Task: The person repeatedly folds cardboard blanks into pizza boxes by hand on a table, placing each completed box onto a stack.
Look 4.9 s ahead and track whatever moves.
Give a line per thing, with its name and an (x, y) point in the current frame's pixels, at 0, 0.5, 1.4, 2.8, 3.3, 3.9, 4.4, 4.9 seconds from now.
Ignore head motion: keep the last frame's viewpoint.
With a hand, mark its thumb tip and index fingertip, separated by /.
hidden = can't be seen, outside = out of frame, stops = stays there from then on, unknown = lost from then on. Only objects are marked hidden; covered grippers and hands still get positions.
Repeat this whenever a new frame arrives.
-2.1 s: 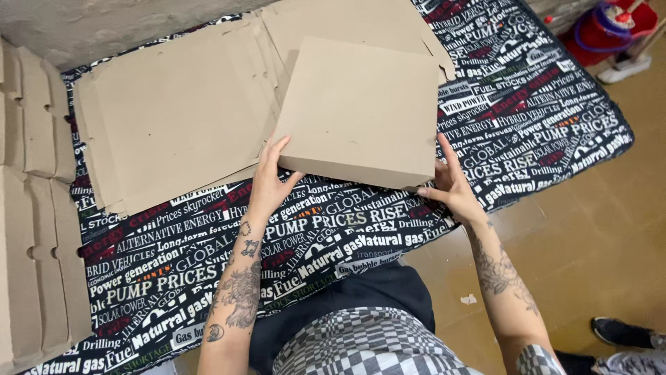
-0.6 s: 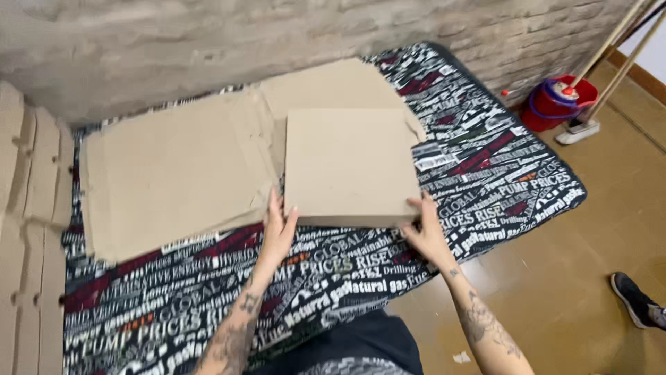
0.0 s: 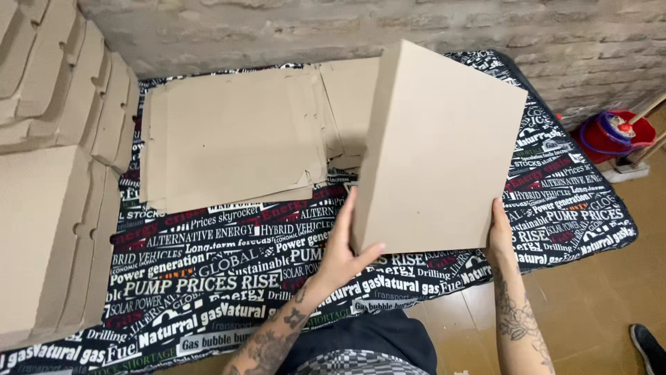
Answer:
closed cardboard pizza box: (437, 151) (363, 174) (243, 183) (177, 191) stops
cardboard pizza box base: (349, 104) (349, 104) (349, 104) (349, 104) (399, 103) (385, 15) (318, 94) (334, 146)
left hand: (388, 255)/(357, 191) (238, 128)/(248, 132) (196, 256)/(167, 231) (225, 227)/(189, 194) (367, 163)/(361, 143) (298, 20)/(316, 4) (236, 142)/(211, 127) (268, 172)/(258, 144)
right hand: (494, 191)/(486, 197) (458, 183)/(467, 144) (427, 224)/(438, 187) (367, 185)/(374, 167) (367, 183)/(376, 156) (365, 178)/(369, 155) (407, 159)/(433, 128) (375, 185)/(376, 182)

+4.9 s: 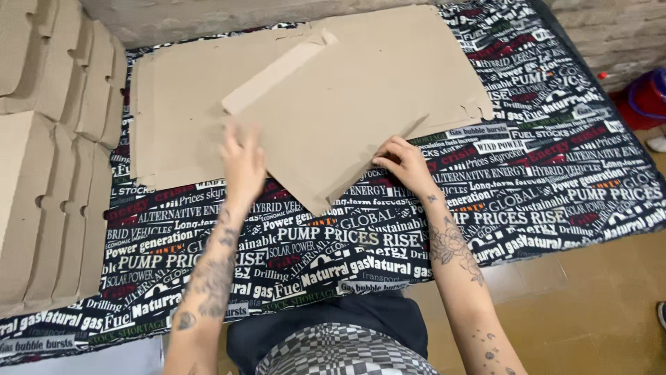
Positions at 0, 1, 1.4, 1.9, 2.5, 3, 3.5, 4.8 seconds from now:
cardboard pizza box base: (325, 120) (341, 108) (307, 130) (305, 120) (333, 127) (341, 138) (355, 136) (421, 122)
left hand: (259, 149)/(246, 118) (308, 183)/(303, 166) (211, 151)/(218, 152) (273, 209)/(276, 174) (316, 199)/(310, 183) (324, 245)/(327, 227) (312, 216)/(310, 216) (300, 166)/(296, 141)
right hand: (374, 161)/(375, 159) (390, 152)/(389, 148) (389, 160)/(379, 140) (360, 166)/(357, 150) (381, 172)/(368, 165) (371, 224)/(360, 195) (351, 210)/(358, 210) (398, 195)/(394, 195)

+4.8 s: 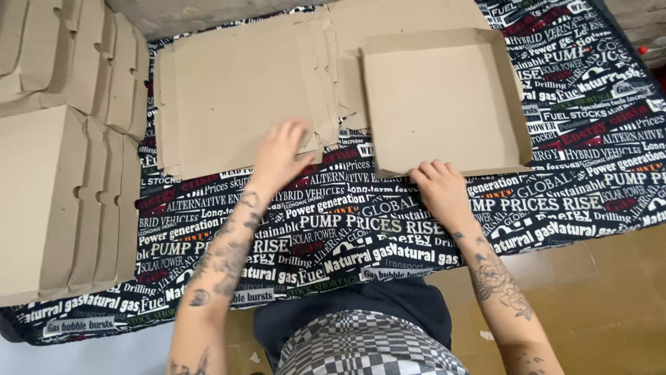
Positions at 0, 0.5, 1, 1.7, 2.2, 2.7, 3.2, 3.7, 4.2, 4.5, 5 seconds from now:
cardboard pizza box base: (442, 102) (467, 95) (465, 80) stops
cardboard pizza box lid: (245, 94) (240, 95) (113, 34) (277, 135) (275, 140) (237, 137) (243, 132) (249, 126) (262, 113) (249, 105) (226, 101)
left hand: (317, 152)/(312, 127) (263, 154)/(271, 126) (105, 118)/(101, 90) (230, 149)/(212, 130) (313, 231)/(308, 198) (292, 216)/(291, 217) (258, 215)/(257, 216) (258, 200)/(254, 198) (317, 179)/(303, 152) (334, 174)/(341, 173) (288, 173)/(286, 174)
right hand: (417, 179)/(413, 179) (447, 167)/(436, 159) (465, 150)/(451, 130) (366, 196)/(368, 186) (379, 160)/(366, 158) (324, 186)/(328, 186) (356, 162)/(337, 149) (352, 153)/(356, 148) (390, 147)/(362, 133) (355, 136)/(351, 134) (314, 156)/(318, 155)

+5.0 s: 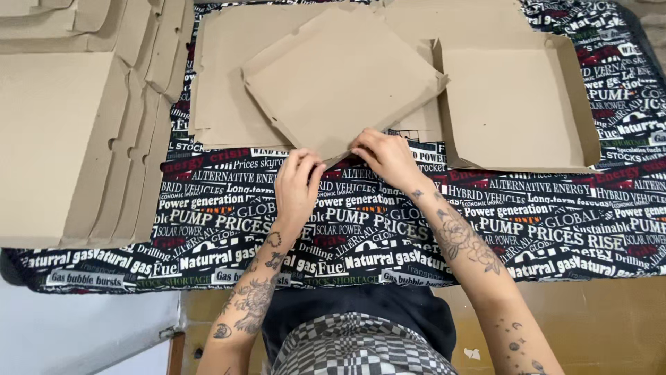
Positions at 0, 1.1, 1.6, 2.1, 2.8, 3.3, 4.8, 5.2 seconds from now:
cardboard pizza box base: (512, 104) (512, 104) (512, 104) (512, 104) (512, 104) (512, 104) (504, 130) (499, 141)
cardboard pizza box lid: (341, 83) (313, 115) (326, 111) (335, 102) (345, 104) (451, 111) (535, 55) (517, 73)
left hand: (322, 163)/(321, 163) (332, 208)/(327, 185) (333, 216)/(330, 209) (318, 194)/(314, 190) (319, 188)/(309, 178) (379, 229)/(379, 227) (425, 183)/(416, 181) (423, 184)/(410, 184)
right hand: (352, 150)/(355, 151) (384, 156)/(374, 153) (362, 161)/(367, 158) (361, 167)/(362, 167) (356, 174)/(357, 175) (368, 211)/(388, 180) (614, 109)/(611, 88) (605, 113)/(597, 92)

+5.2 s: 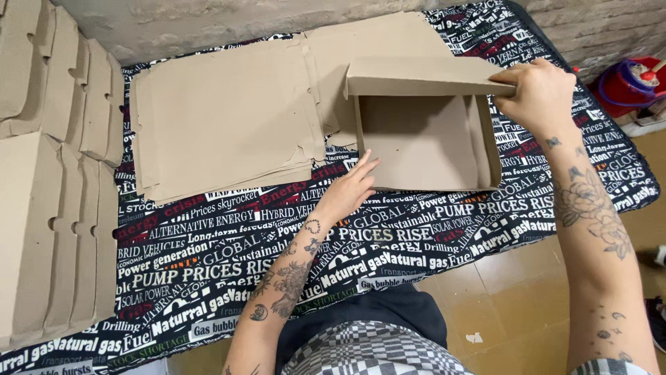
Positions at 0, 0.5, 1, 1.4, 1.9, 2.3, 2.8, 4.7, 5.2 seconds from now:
cardboard pizza box base: (425, 138) (410, 175) hidden hidden hidden hidden hidden hidden hidden
cardboard pizza box lid: (427, 77) (423, 120) (437, 136) (442, 136) (444, 139) (452, 135) (491, 138) outside outside
cardboard pizza box blank: (369, 40) (369, 40) (369, 40) (369, 40) (369, 40) (369, 40) (369, 40) (369, 40) (391, 62)
left hand: (374, 191)/(363, 194) (359, 174)/(336, 132) (360, 175)/(364, 142) (352, 180)/(364, 144) (373, 203)/(370, 145) (405, 178)/(376, 141) (399, 205)/(370, 153) (24, 273)/outside (353, 135)/(348, 98)
right hand: (504, 95)/(493, 80) (475, 177)/(474, 145) (466, 227)/(477, 180) (464, 227)/(506, 177) (467, 226)/(490, 189) (504, 198)/(517, 184) (549, 172)/(545, 161) (373, 162)/(373, 147) (368, 154)/(372, 124)

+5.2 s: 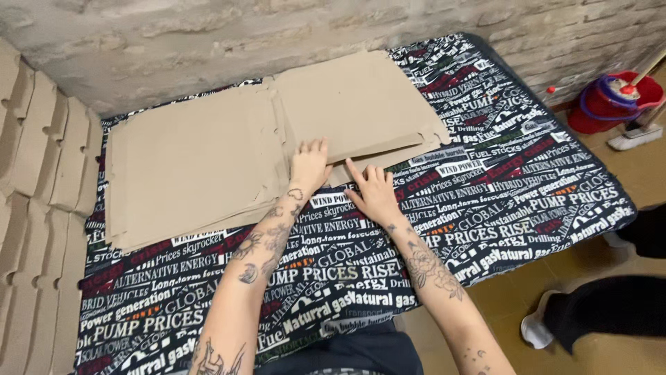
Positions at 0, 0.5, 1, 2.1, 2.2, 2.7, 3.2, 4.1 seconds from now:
cardboard pizza box blank: (354, 106) (285, 52) (297, 158) (290, 154) (288, 156) (285, 153) (294, 162) (297, 180)
left hand: (333, 171)/(325, 137) (250, 79)/(245, 70) (251, 197)/(229, 176) (266, 200)/(250, 179) (302, 226)/(293, 192) (274, 234)/(279, 231) (274, 219)/(274, 218) (255, 238)/(257, 208)
right hand: (345, 191)/(347, 162) (344, 188)/(349, 162) (337, 201)/(335, 197) (344, 211)/(349, 209) (324, 224)/(329, 223) (328, 208)/(326, 202) (314, 214)/(317, 214) (411, 188)/(389, 175)

